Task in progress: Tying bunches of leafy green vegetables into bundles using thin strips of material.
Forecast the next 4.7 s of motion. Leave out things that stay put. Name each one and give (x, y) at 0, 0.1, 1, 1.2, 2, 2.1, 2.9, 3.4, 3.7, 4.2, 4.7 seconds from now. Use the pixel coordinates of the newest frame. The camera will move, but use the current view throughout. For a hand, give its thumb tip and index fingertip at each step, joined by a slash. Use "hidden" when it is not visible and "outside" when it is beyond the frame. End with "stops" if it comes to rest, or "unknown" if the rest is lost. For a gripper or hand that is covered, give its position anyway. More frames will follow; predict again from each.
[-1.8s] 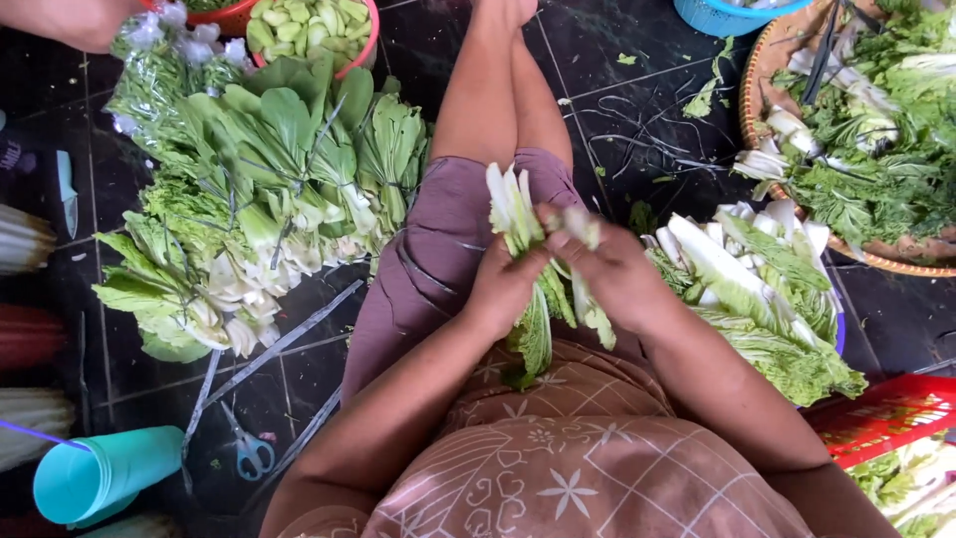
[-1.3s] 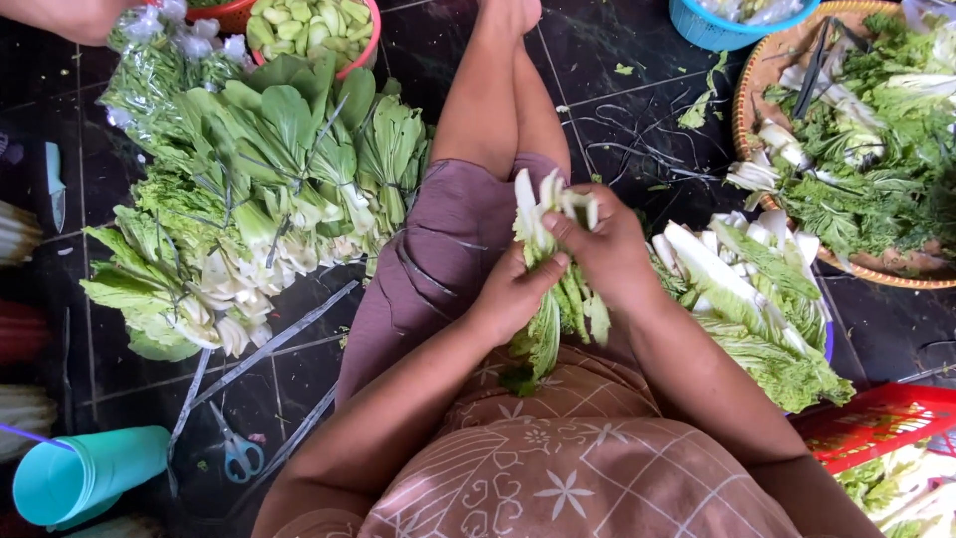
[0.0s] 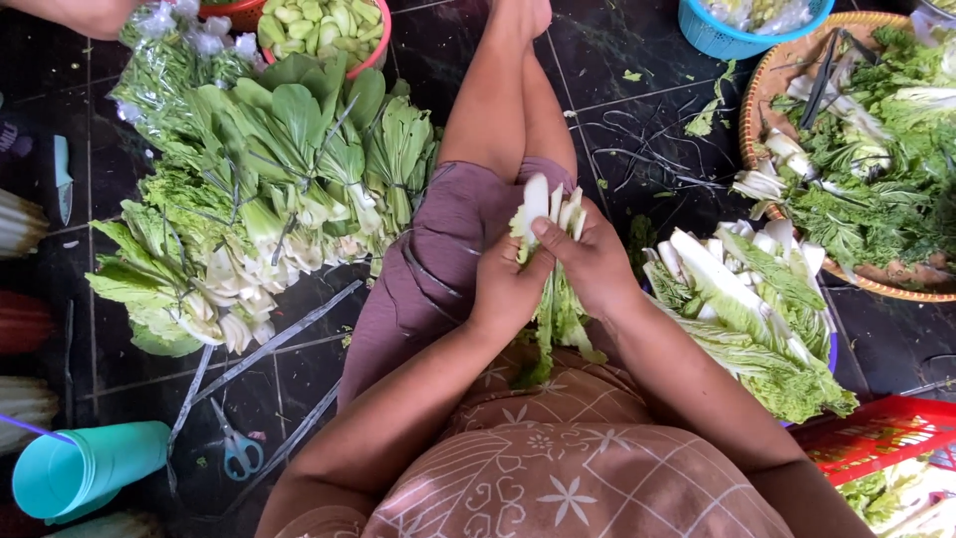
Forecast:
bunch of napa cabbage leaves: (553, 272) (556, 271) (545, 216) (499, 206) (584, 198) (592, 202) (353, 140) (387, 162) (641, 219) (554, 253) (503, 246)
single napa cabbage leaf: hidden hidden hidden hidden hidden hidden hidden (451, 90) (423, 139) stops
thin grey tying strip: hidden hidden hidden hidden hidden hidden hidden (470, 271) (484, 276) (509, 285) (533, 294)
left hand: (551, 240)/(548, 222) (551, 242)/(554, 232) (541, 218)/(544, 182) (476, 180)/(484, 144) (604, 203)/(590, 125) (575, 218)/(541, 121) (408, 214)/(394, 190) (469, 231)/(407, 191) (596, 295)/(605, 253) (541, 295)/(530, 279) (520, 271)/(505, 259)
right hand: (533, 216)/(543, 204) (545, 210)/(549, 206) (654, 168)/(608, 134) (599, 196)/(582, 193) (571, 251)/(574, 220) (591, 234)/(597, 202) (531, 144)/(564, 59) (489, 236)/(486, 230) (486, 220)/(483, 213) (509, 288)/(505, 274) (546, 304)/(538, 300)

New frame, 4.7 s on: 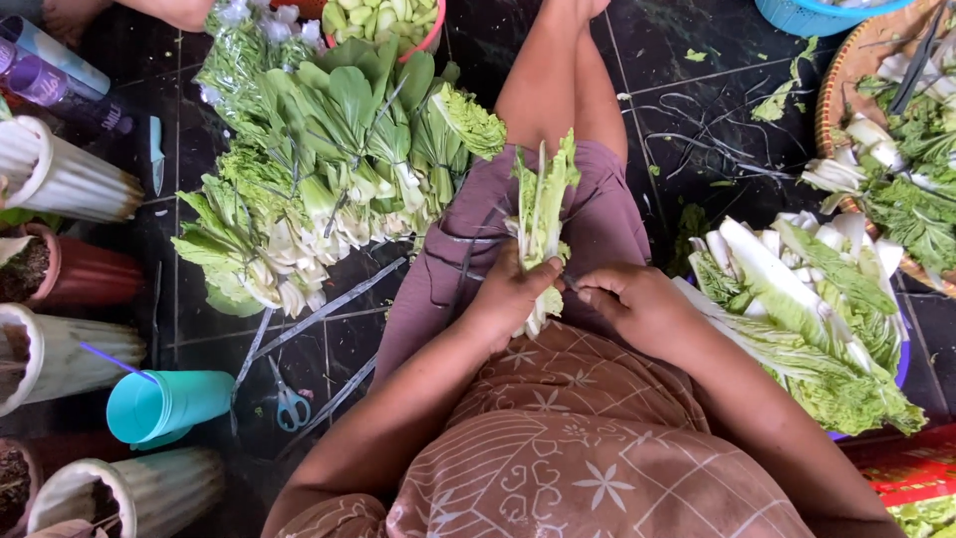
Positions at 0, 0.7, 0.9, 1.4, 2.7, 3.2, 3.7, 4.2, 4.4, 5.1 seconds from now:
bunch of napa cabbage leaves: (541, 232) (380, 165) (396, 150) (436, 151) (442, 151) (558, 36) (534, 154) (507, 167) (522, 184) (559, 251)
single napa cabbage leaf: (468, 121) (458, 111) (458, 105) (521, 169) (428, 154) (524, 25) (508, 132) hidden hidden hidden
thin grey tying strip: (568, 281) (493, 253) hidden hidden (482, 190) (482, 180) (482, 170) (484, 185) (542, 229) (544, 276)
left hand: (555, 256)/(542, 245) (403, 211)/(405, 206) (434, 187)/(434, 185) (435, 181)/(447, 180) (447, 206)/(461, 185) (570, 125)/(565, 83) (523, 189)/(520, 169) (526, 169)/(480, 189) (533, 200)/(487, 200) (577, 300)/(545, 275)
right hand: (578, 290)/(571, 285) (473, 160)/(483, 131) (479, 148)/(485, 131) (575, 200)/(557, 196) (484, 187)/(478, 184) (590, 127)/(581, 119) (522, 180)/(514, 171) (536, 208)/(540, 218) (548, 223)/(552, 231) (535, 274)/(534, 271)

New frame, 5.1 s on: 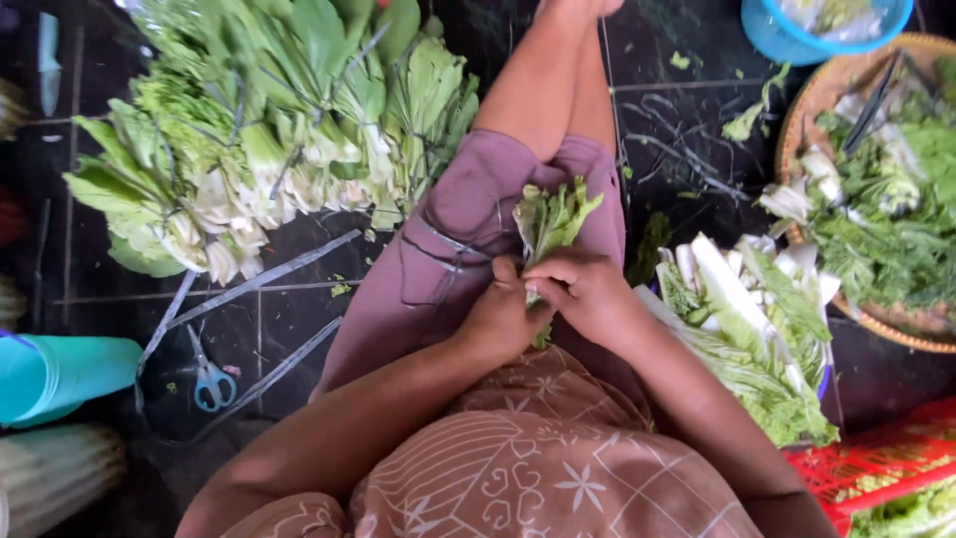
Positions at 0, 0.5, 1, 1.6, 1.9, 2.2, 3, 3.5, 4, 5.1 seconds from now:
bunch of napa cabbage leaves: (547, 254) (556, 262) (556, 260) (561, 264) (561, 268) (559, 265) (553, 273) (559, 268) stops
thin grey tying strip: (526, 278) (550, 276) (553, 272) (566, 286) (572, 292) (562, 282) (558, 289) (547, 275) (551, 276) (539, 272)
left hand: (555, 305)/(524, 274) (543, 279)/(539, 272) (551, 280)/(548, 253) (560, 291)/(567, 285) (555, 286)/(559, 279) (551, 276)/(549, 272) (563, 294)/(564, 286) (552, 284)/(555, 286) (551, 283)/(553, 275) (539, 280)/(543, 278)
right hand: (524, 280)/(522, 276) (560, 277)/(557, 269) (564, 277)/(562, 265) (569, 278)/(567, 273) (581, 297)/(580, 298) (579, 281)/(574, 282) (574, 265)/(576, 212) (564, 293)/(566, 294) (554, 296)/(560, 284) (562, 291)/(560, 291)

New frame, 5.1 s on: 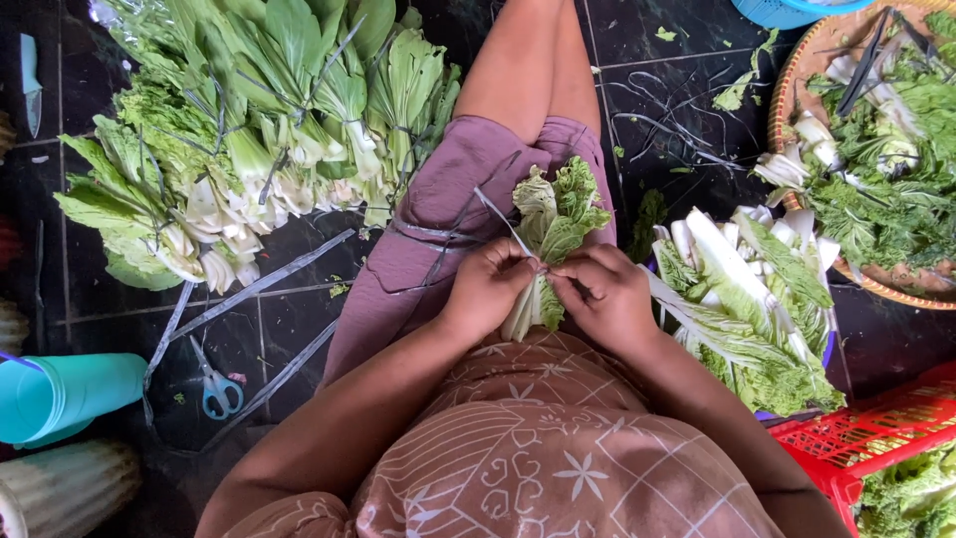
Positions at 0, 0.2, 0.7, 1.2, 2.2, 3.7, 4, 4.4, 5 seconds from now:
bunch of napa cabbage leaves: (548, 247) (550, 247) (550, 248) (550, 249) (544, 248) (546, 248) (545, 248) (544, 248) (600, 223)
thin grey tying strip: (530, 254) (533, 258) (535, 259) (537, 268) (542, 276) (536, 283) (535, 283) (538, 282) (559, 268)
left hand: (532, 262)/(535, 260) (534, 268)/(537, 267) (536, 266)/(538, 266) (529, 265)/(536, 265) (538, 270)/(541, 281) (531, 287)/(519, 252) (529, 287)/(517, 246) (516, 269)/(512, 246) (565, 297)/(558, 234)
right hand: (554, 272)/(552, 272) (568, 280)/(566, 270) (570, 280)/(557, 256) (576, 285)/(574, 288) (549, 280)/(545, 269) (542, 283)/(544, 288) (545, 286)/(539, 290) (568, 296)/(564, 306) (637, 270)/(631, 265)

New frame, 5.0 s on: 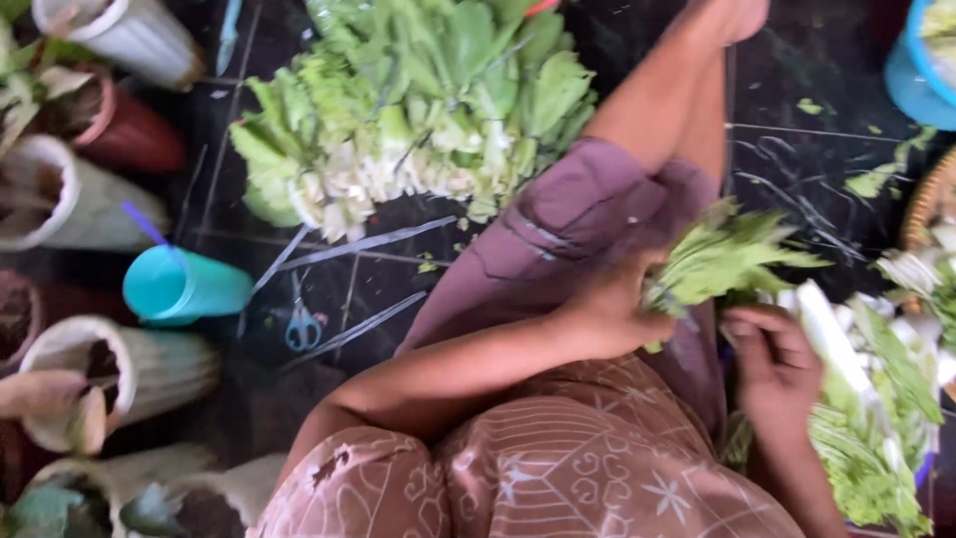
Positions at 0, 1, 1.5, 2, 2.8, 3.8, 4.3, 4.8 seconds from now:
bunch of napa cabbage leaves: (705, 269) (291, 132) stops
bunch of napa cabbage leaves: hidden hidden (941, 391) (898, 382) (827, 413) (900, 455) (943, 376) outside
left hand: (668, 324)/(673, 264) (572, 243)/(576, 234) (701, 342)/(697, 343) (572, 294)/(580, 279) (612, 331)/(613, 310) (606, 334)/(609, 312) (608, 334)/(612, 314) (596, 306)/(604, 280)
right hand: (740, 321)/(735, 314) (721, 317)/(725, 299) (715, 352)/(723, 325) (808, 331)/(844, 320) (753, 373)/(758, 362) (920, 433)/(908, 416) (889, 330)/(879, 324) outside

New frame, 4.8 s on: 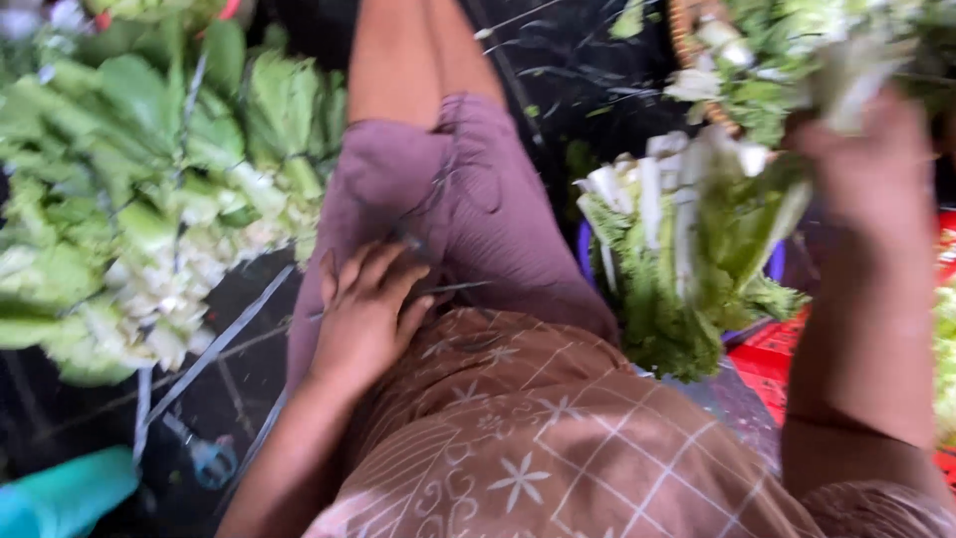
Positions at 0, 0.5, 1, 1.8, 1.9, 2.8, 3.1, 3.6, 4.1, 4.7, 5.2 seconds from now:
bunch of napa cabbage leaves: (848, 82) (551, 158) (488, 177) (401, 220) (405, 220) (425, 218) stops
thin grey tying strip: (453, 287) (433, 291) (421, 275) (392, 258) (394, 245) (472, 280) (452, 261) (409, 239) (422, 261) (429, 257) (416, 252)
left hand: (429, 302)/(424, 272) (408, 309)/(403, 277) (377, 284)/(405, 256) (396, 272)/(375, 233) (395, 271)/(362, 218) (433, 278)/(436, 271) (435, 270)/(432, 265) (444, 261)/(446, 259) (412, 241)/(426, 251) (431, 260)/(427, 258) (422, 255)/(432, 256)
right hand: (792, 136)/(809, 112) (522, 215)/(515, 191) (468, 229)/(480, 205) (415, 278)/(407, 282) (427, 279)/(412, 282) (492, 268)/(490, 265) (480, 276)/(480, 269) (416, 243)/(404, 219) (434, 279)/(436, 276) (447, 255)/(454, 263) (436, 262)/(436, 254)

